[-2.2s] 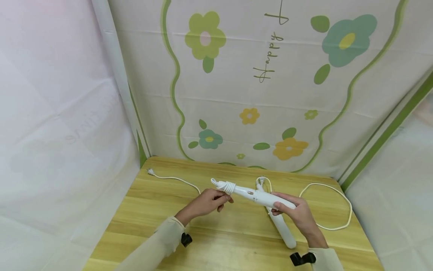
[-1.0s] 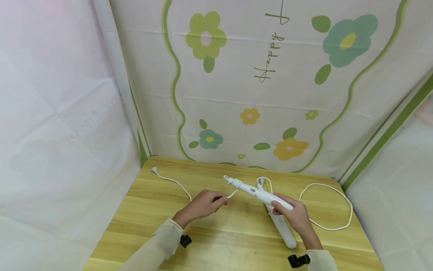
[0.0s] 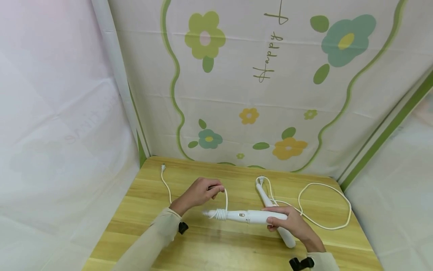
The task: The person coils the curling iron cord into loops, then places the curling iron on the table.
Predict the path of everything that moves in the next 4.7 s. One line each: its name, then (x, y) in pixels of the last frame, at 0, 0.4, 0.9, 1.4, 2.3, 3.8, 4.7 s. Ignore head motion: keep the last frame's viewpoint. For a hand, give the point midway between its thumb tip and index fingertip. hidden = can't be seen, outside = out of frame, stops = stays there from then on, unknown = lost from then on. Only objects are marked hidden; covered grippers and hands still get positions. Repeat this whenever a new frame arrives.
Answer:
white curling iron with cord: (248, 216) (251, 210) (257, 198) (255, 195) (252, 200) (251, 214) (254, 195)
left hand: (224, 193) (224, 197) (229, 205) (231, 208) (227, 205) (228, 197) (234, 208)
right hand: (266, 217) (272, 212) (277, 204) (274, 201) (268, 204) (272, 215) (273, 201)

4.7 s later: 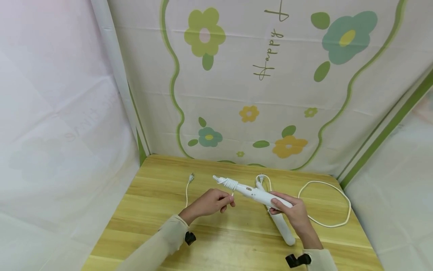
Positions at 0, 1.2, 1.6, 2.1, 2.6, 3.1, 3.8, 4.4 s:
white curling iron with cord: (254, 193) (249, 208) (248, 215) (251, 210) (254, 196) (254, 193) (250, 205) (248, 213)
left hand: (234, 206) (225, 191) (226, 191) (229, 200) (232, 208) (231, 205) (229, 194) (229, 196)
right hand: (273, 199) (267, 210) (268, 216) (272, 210) (273, 201) (271, 199) (268, 207) (270, 212)

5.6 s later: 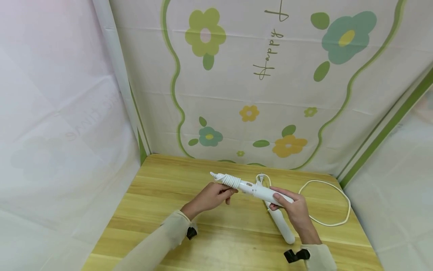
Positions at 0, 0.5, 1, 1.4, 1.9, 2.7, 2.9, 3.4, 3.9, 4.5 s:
white curling iron with cord: (254, 190) (255, 184) (256, 186) (249, 202) (249, 213) (253, 199) (253, 193) (254, 189) (248, 202) (247, 218)
left hand: (236, 195) (232, 194) (231, 194) (230, 193) (233, 199) (235, 204) (240, 200) (236, 202) (232, 201) (235, 209)
right hand: (274, 194) (274, 191) (272, 191) (266, 203) (269, 209) (276, 199) (272, 196) (273, 193) (266, 202) (268, 212)

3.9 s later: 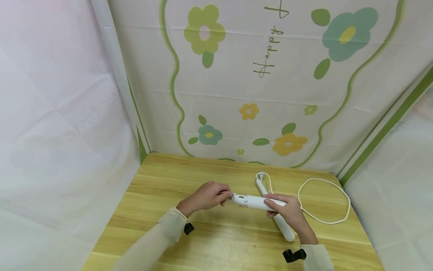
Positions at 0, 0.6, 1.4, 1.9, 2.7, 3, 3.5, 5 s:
white curling iron with cord: (248, 201) (247, 217) (248, 199) (246, 196) (231, 194) (224, 193) (215, 190) (198, 183)
left hand: (232, 200) (234, 208) (234, 200) (236, 199) (224, 194) (217, 194) (207, 192) (190, 183)
right hand: (266, 201) (268, 210) (271, 199) (267, 197) (246, 199) (236, 201) (226, 199) (207, 195)

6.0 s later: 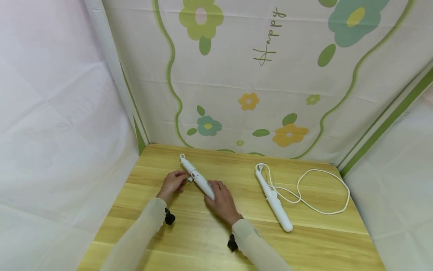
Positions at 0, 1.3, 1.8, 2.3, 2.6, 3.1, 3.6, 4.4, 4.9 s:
white curling iron with cord: (273, 198) (273, 198) (273, 198) (272, 198) (271, 197) (268, 198) (265, 201) (261, 201) (260, 197)
left hand: (185, 176) (197, 168) (208, 170) (217, 172) (222, 172) (229, 173) (234, 179) (230, 189) (227, 186)
right hand: (206, 190) (241, 195) (260, 199) (272, 205) (274, 207) (276, 207) (275, 211) (274, 208) (275, 205)

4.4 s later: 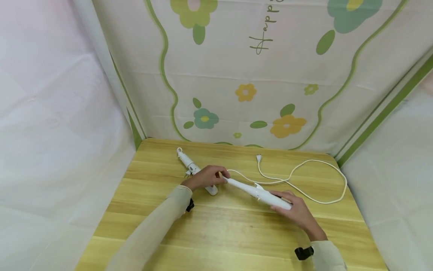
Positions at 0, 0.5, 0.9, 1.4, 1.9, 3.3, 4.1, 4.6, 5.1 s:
white curling iron with cord: (259, 193) (258, 190) (259, 186) (258, 181) (258, 178) (248, 165) (272, 166) (268, 157) (255, 182)
left hand: (228, 182) (225, 179) (221, 177) (216, 173) (213, 168) (198, 167) (190, 162) (209, 173) (220, 185)
right hand: (273, 201) (273, 197) (278, 191) (280, 185) (278, 182) (268, 167) (294, 168) (287, 163) (273, 184)

